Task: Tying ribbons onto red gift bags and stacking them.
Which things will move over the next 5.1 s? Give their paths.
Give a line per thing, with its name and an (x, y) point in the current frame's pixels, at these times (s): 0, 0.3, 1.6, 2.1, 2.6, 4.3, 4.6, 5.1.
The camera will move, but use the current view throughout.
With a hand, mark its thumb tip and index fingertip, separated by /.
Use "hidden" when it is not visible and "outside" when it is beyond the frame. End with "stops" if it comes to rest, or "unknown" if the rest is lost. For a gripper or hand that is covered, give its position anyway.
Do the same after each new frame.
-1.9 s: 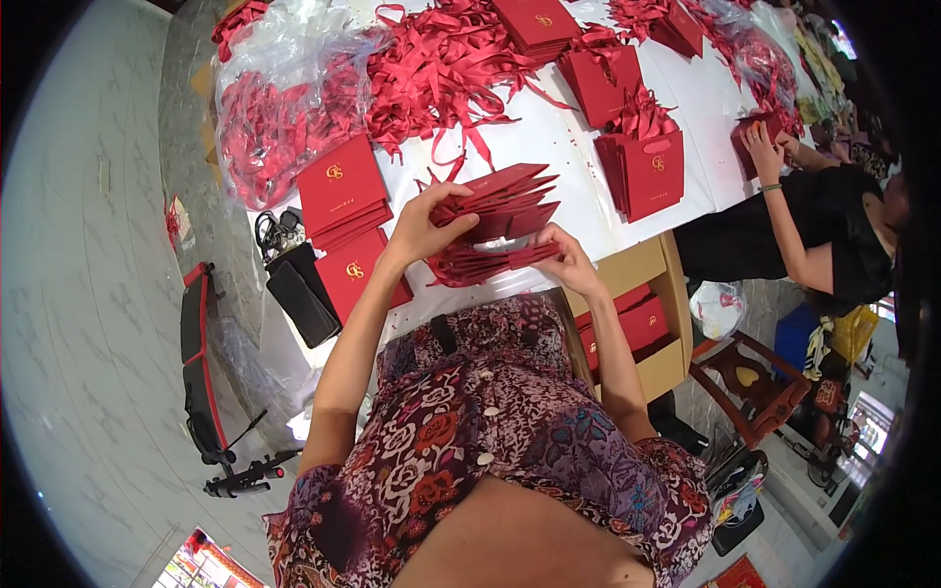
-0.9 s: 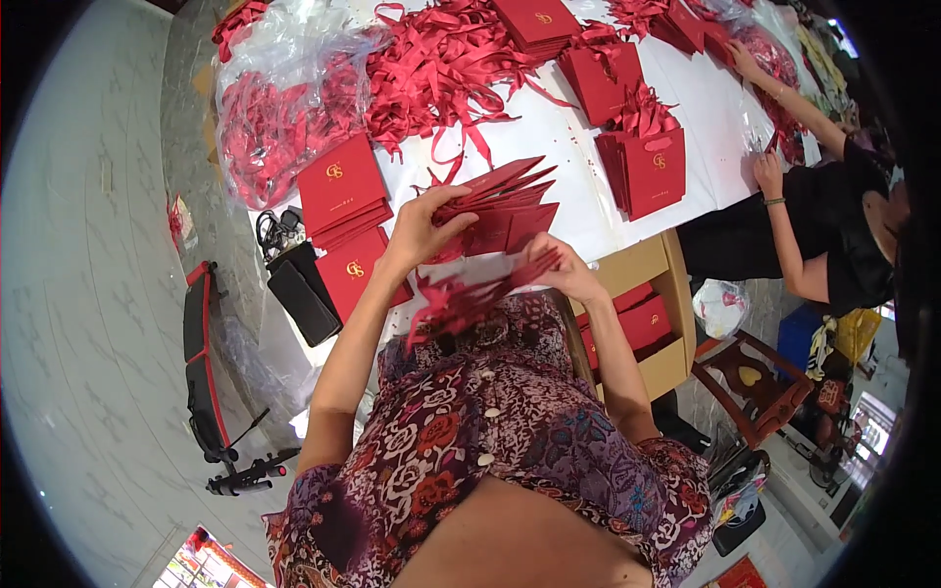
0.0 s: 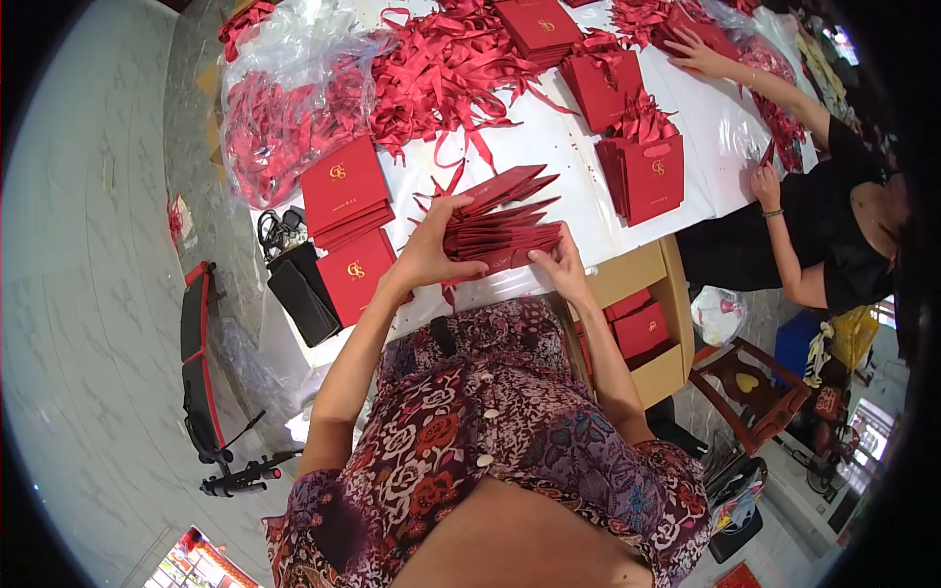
left hand: (485, 269)/(472, 202) (477, 229)/(468, 202) (468, 185)/(463, 178) (487, 258)/(473, 183) (477, 258)/(462, 180) (481, 245)/(458, 202) stops
right hand: (530, 250)/(537, 229) (529, 257)/(532, 237) (527, 253)/(528, 229) (531, 228)/(543, 203) (514, 245)/(532, 198) (529, 240)/(541, 225) (530, 237)/(546, 216) (530, 237)/(542, 217)

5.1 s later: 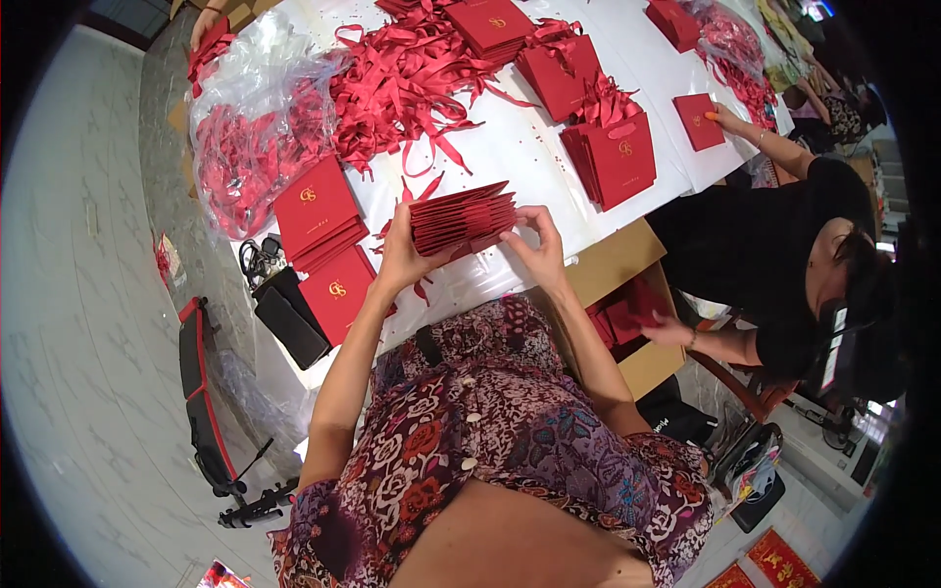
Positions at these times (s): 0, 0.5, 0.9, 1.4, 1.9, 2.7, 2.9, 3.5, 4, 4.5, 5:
stack of red gift bags: (462, 220) (462, 220) (473, 224) (479, 187) (439, 182) (414, 174) (420, 180) (402, 163) (403, 172) stops
left hand: (452, 246)/(427, 208) (452, 246)/(429, 206) (460, 246)/(444, 213) (450, 216)/(408, 171) (420, 173)/(425, 164) (392, 182)/(386, 168) (402, 178)/(386, 157) (378, 175)/(377, 167) (374, 187)/(367, 177) (376, 190)/(371, 183) (379, 185)/(383, 183)
right hand: (504, 234)/(513, 213) (499, 237)/(510, 199) (493, 244)/(496, 204) (497, 208)/(503, 187) (463, 212)/(448, 193) (478, 144)/(476, 139) (448, 160)/(447, 154) (453, 97)/(454, 113) outside outside outside

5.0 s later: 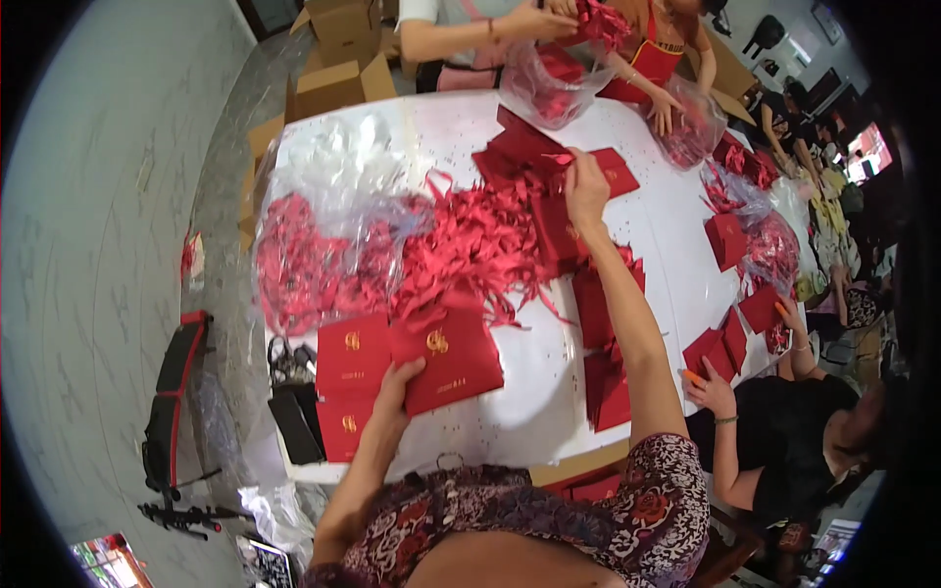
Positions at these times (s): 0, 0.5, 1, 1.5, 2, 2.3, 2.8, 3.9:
stack of red gift bags: (445, 354) (427, 373) (428, 374) (442, 368) (444, 368) (443, 365) (466, 359) (482, 323)
small bunch of red gift bags: (531, 146) (467, 350) (460, 359) (496, 370) (514, 360) (499, 363) (546, 358) (487, 322)
left hand: (420, 359)/(422, 353) (417, 344)/(428, 337) (418, 356)/(423, 346) (450, 368)/(438, 353) (440, 361)/(431, 353) (446, 356)/(438, 349) (444, 357)/(434, 349) (452, 316)/(451, 311)
right hand: (574, 165)/(573, 150) (533, 334)/(521, 330) (527, 337)/(514, 325) (514, 365)/(527, 360) (536, 353)/(545, 349) (519, 351)/(531, 348) (564, 346)/(556, 348) (517, 307)/(535, 301)

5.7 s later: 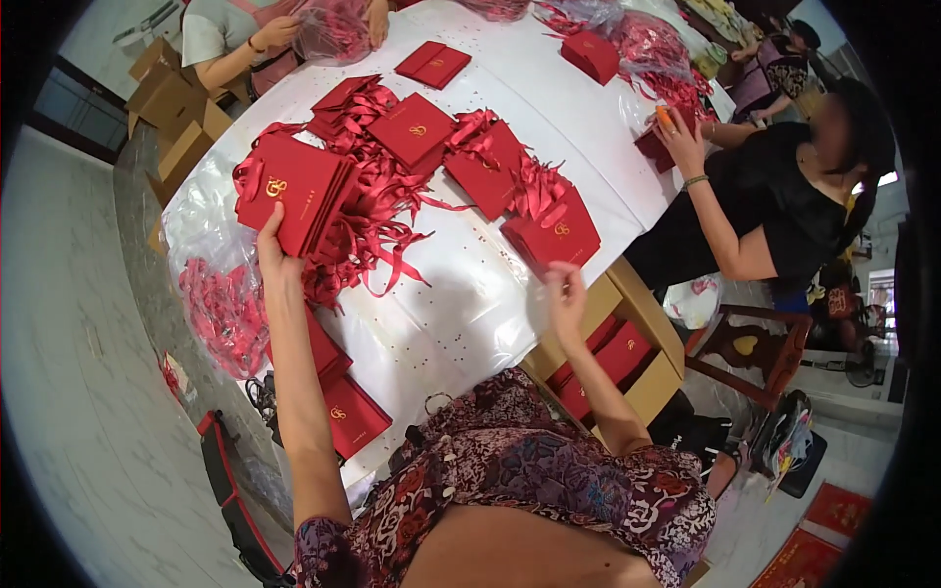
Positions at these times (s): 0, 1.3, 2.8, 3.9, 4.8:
stack of red gift bags: (294, 191) (283, 170) (281, 183) (289, 145) (293, 131)
stack of red gift bags with ribbons: (553, 231) (547, 244) (482, 270) stops
left hand: (278, 203)/(286, 193) (271, 180)/(275, 172) (269, 192)/(273, 184) (276, 142)/(274, 141) (280, 136)/(281, 133)
right hand: (545, 274)/(546, 267) (559, 253)/(561, 240) (506, 296)/(526, 260) (501, 286)/(523, 260) (500, 288)/(522, 263)

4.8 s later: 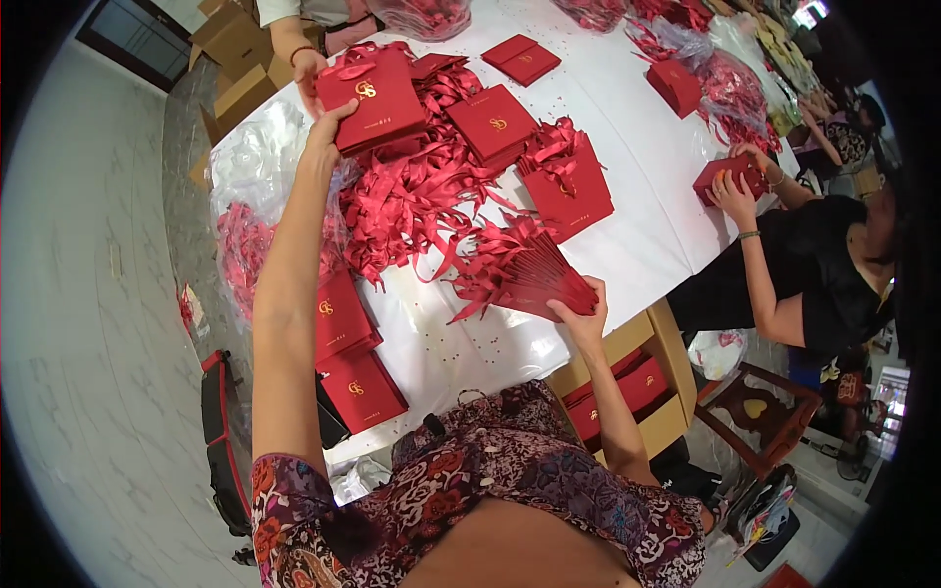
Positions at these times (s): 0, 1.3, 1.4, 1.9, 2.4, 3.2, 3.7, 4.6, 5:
stack of red gift bags with ribbons: (535, 275) (532, 275) (536, 279) (524, 297) (525, 299) (521, 306) (523, 308) (522, 304) (515, 299)
left hand: (359, 100)/(358, 98) (461, 226)/(462, 219) (488, 273)/(493, 258) (483, 299)/(482, 299) (478, 307)/(480, 296) (475, 314)/(480, 306) (473, 316)/(480, 308) (455, 307)/(445, 289) (513, 343)/(489, 266)
right hand: (550, 301)/(576, 281) (548, 303)/(574, 284) (546, 305)/(572, 286) (539, 328)/(562, 303) (538, 329)/(560, 304) (538, 335)/(559, 307) (537, 335)/(558, 307) (538, 334)/(559, 305) (519, 328)/(549, 297)

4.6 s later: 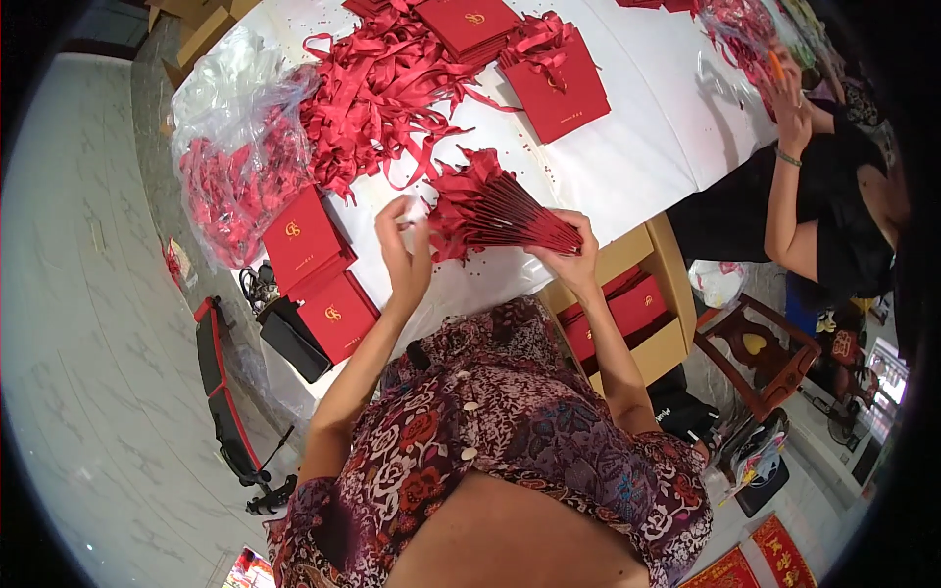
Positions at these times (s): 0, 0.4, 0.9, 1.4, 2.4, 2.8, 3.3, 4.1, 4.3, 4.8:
stack of red gift bags with ribbons: (509, 215) (499, 209) (498, 206) (495, 204) (452, 146) (456, 173) (445, 184) (417, 135) (414, 154) (339, 92)
left hand: (431, 221)/(418, 201) (499, 260)/(467, 172) (483, 259)/(456, 162) (471, 182)/(475, 149) (425, 159)/(403, 83) (435, 190)/(415, 121) (434, 205)/(429, 168) (415, 159)/(399, 137) (405, 174)/(399, 151) (316, 112)/(334, 98)
right hand: (528, 249)/(551, 216) (506, 242)/(539, 206) (502, 248)/(536, 199) (497, 235)/(532, 199) (450, 125)/(460, 82) (435, 153)/(435, 116) (448, 145)/(458, 101) (445, 134)/(444, 118) (445, 145)/(445, 131) (502, 136)/(487, 139)

